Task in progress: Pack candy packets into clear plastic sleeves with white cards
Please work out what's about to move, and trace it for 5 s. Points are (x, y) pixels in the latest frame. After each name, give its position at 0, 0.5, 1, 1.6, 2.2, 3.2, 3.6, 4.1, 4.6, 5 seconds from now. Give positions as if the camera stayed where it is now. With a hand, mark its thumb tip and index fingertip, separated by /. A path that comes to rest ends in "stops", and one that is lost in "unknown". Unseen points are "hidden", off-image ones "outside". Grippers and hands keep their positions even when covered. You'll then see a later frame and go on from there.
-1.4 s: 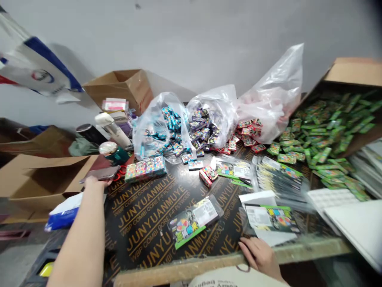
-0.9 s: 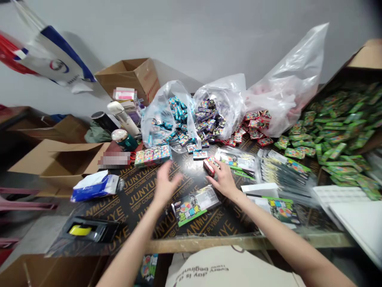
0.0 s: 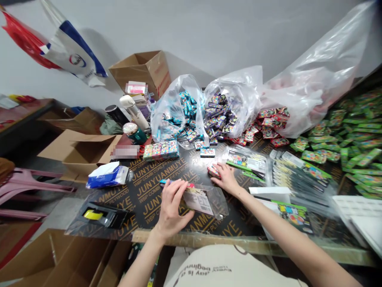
clear sleeve with printed card: (192, 199) (202, 203) (201, 204) (204, 214) (204, 214) (205, 204) (209, 203) (215, 205) (231, 209) (236, 214)
green candy packet: hidden hidden (319, 145) (236, 196) (242, 198) (236, 207) (235, 206) (242, 206) hidden hidden
left hand: (189, 206)/(186, 183) (202, 213)/(209, 192) (204, 214)/(208, 193) (230, 196)/(227, 193) (236, 206)/(229, 195) (211, 215)/(214, 187) (211, 216)/(214, 184) (214, 215)/(220, 184) (231, 197)/(221, 181) (223, 186)/(227, 185)
right hand: (211, 179)/(211, 165) (255, 139)/(261, 132) (305, 145)/(330, 143) (237, 208)/(240, 182) (244, 196)/(245, 181) (237, 224)/(231, 194) (237, 221)/(230, 192) (241, 221)/(229, 188) unknown

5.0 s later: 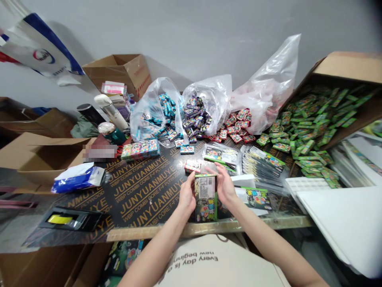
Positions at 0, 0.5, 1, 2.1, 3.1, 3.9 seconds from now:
white sticker strip: (242, 179) (242, 179) (242, 179) (248, 196) (243, 190) (251, 190)
left hand: (196, 174)/(201, 174) (202, 175)/(202, 173) (204, 179)/(204, 182) (240, 205)/(240, 200) (237, 185)/(236, 187) (233, 183)/(234, 186)
right hand: (216, 170)/(215, 164) (212, 174)/(209, 172) (213, 178)/(209, 178) (256, 199)/(252, 186) (245, 184)/(243, 181) (239, 184)/(235, 186)

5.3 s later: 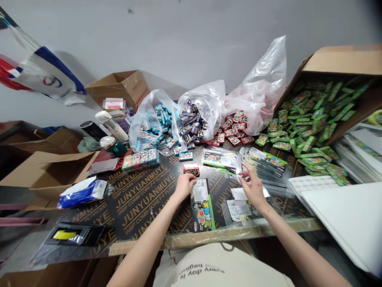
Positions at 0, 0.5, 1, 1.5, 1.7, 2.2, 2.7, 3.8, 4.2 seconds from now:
clear sleeve with printed card: (202, 205) (202, 208) (200, 210) (195, 196) (193, 197) (180, 186) (182, 192) (198, 207) (198, 208)
left hand: (196, 181)/(197, 180) (196, 186)/(199, 184) (200, 187)/(198, 186) (196, 202)/(198, 195) (192, 207)/(202, 203) (181, 194)/(182, 188) (178, 189)/(170, 176) (198, 189)/(201, 186) (198, 188)/(199, 188)
right hand: (242, 177)/(243, 164) (200, 179)/(197, 160) (197, 184)/(194, 164) (210, 172)/(207, 168) (203, 182)/(203, 172) (195, 188)/(207, 162) (198, 189)/(207, 165) (207, 183)/(206, 173) (203, 173)/(204, 173)

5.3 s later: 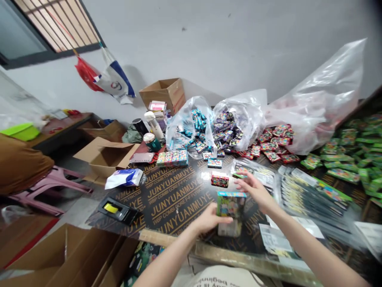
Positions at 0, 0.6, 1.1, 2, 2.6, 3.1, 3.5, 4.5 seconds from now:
clear sleeve with printed card: (230, 213) (173, 153) stops
clear sleeve with printed card: hidden (253, 171) (252, 171) (227, 210) (232, 215) (229, 205) (238, 202) (240, 219)
left hand: (231, 218)/(233, 209) (181, 161)/(178, 149) (217, 189)/(217, 178) (230, 203)/(240, 201) (232, 199)/(234, 203) (227, 192)/(224, 198) (233, 204)/(232, 198) (236, 200)/(237, 196)
right hand: (239, 181)/(237, 176) (250, 191)/(248, 184) (253, 179)/(251, 175) (235, 200)/(241, 197) (237, 194)/(235, 193) (235, 213)/(230, 205) (241, 199)/(237, 196) (248, 198)/(244, 194)

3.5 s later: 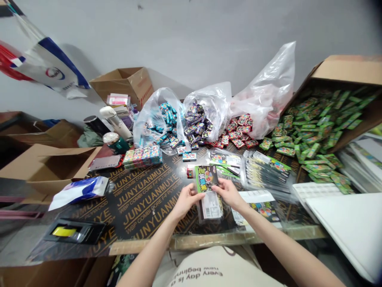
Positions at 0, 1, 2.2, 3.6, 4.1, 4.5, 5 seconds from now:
clear sleeve with printed card: (208, 191) (209, 208) (204, 208) hidden (182, 198) (186, 204) (181, 206)
blue candy packet: (189, 156) (189, 156) (189, 156) (203, 195) (234, 193) (238, 194) (218, 206)
left hand: (205, 195)/(204, 189) (205, 191)/(206, 187) (198, 185)/(197, 183) unknown
right hand: (211, 188)/(209, 186) (216, 186)/(213, 183) (206, 200)/(205, 181) (200, 210)/(204, 179) (234, 206)/(245, 181) (239, 208)/(246, 182) (225, 220)/(224, 193)

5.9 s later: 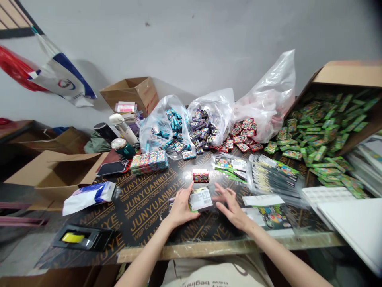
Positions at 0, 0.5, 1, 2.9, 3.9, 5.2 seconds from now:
clear sleeve with printed card: (191, 202) (190, 207) (182, 204) (195, 208) (193, 210) (202, 204)
purple candy packet: hidden (200, 148) (206, 173) hidden hidden hidden
red candy packet: hidden hidden hidden (237, 140) (225, 195) (224, 202)
left hand: (197, 213)/(193, 183) (193, 227)/(197, 196) (200, 183)/(200, 179) (201, 225)/(205, 194) (223, 197)/(227, 201) (205, 217)/(207, 188)
right hand: (220, 200)/(219, 182) (198, 152)/(201, 144) (209, 181)/(211, 167) (230, 140)/(232, 135) (226, 210)/(232, 180) (227, 216)/(224, 186)

